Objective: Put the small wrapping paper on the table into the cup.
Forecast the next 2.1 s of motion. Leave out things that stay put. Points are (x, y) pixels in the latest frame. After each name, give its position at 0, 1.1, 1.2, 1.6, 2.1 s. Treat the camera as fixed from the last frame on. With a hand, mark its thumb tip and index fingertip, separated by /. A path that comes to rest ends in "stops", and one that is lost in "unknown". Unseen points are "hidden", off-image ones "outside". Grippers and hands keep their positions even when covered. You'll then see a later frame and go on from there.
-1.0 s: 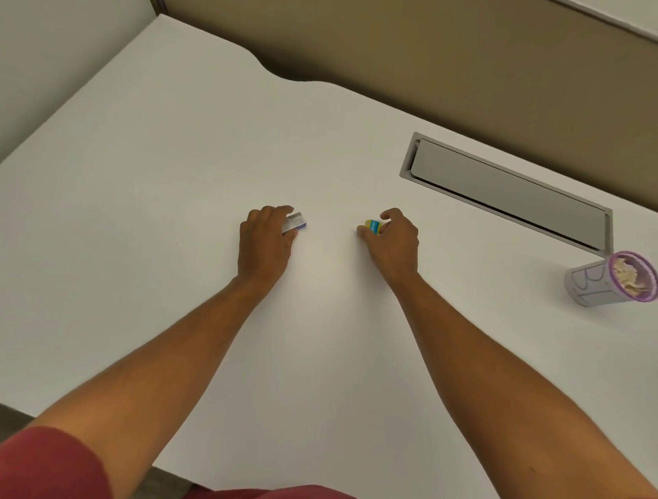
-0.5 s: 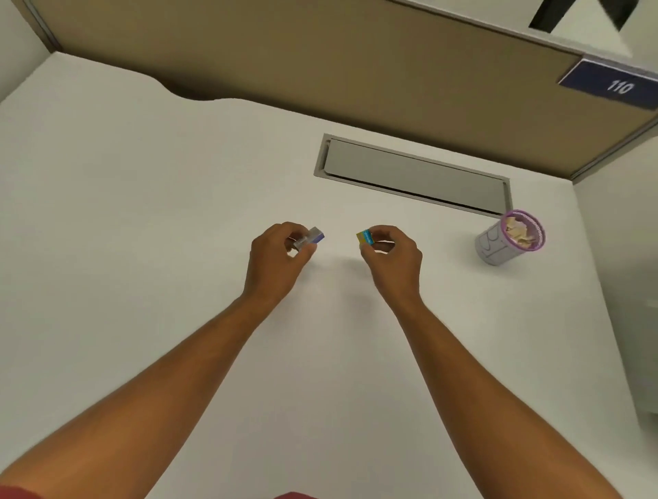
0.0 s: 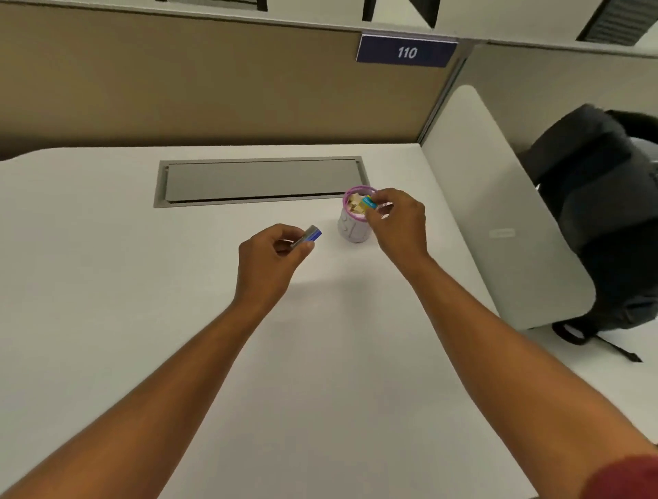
silver and blue wrapper: (306, 237) (367, 196) stops
left hand: (308, 242)/(302, 237) (370, 193)/(359, 190) (369, 193)/(357, 190) (364, 194)/(352, 197) (365, 189)/(356, 189)
right hand: (368, 211)/(372, 200) (377, 283)/(381, 263) stops

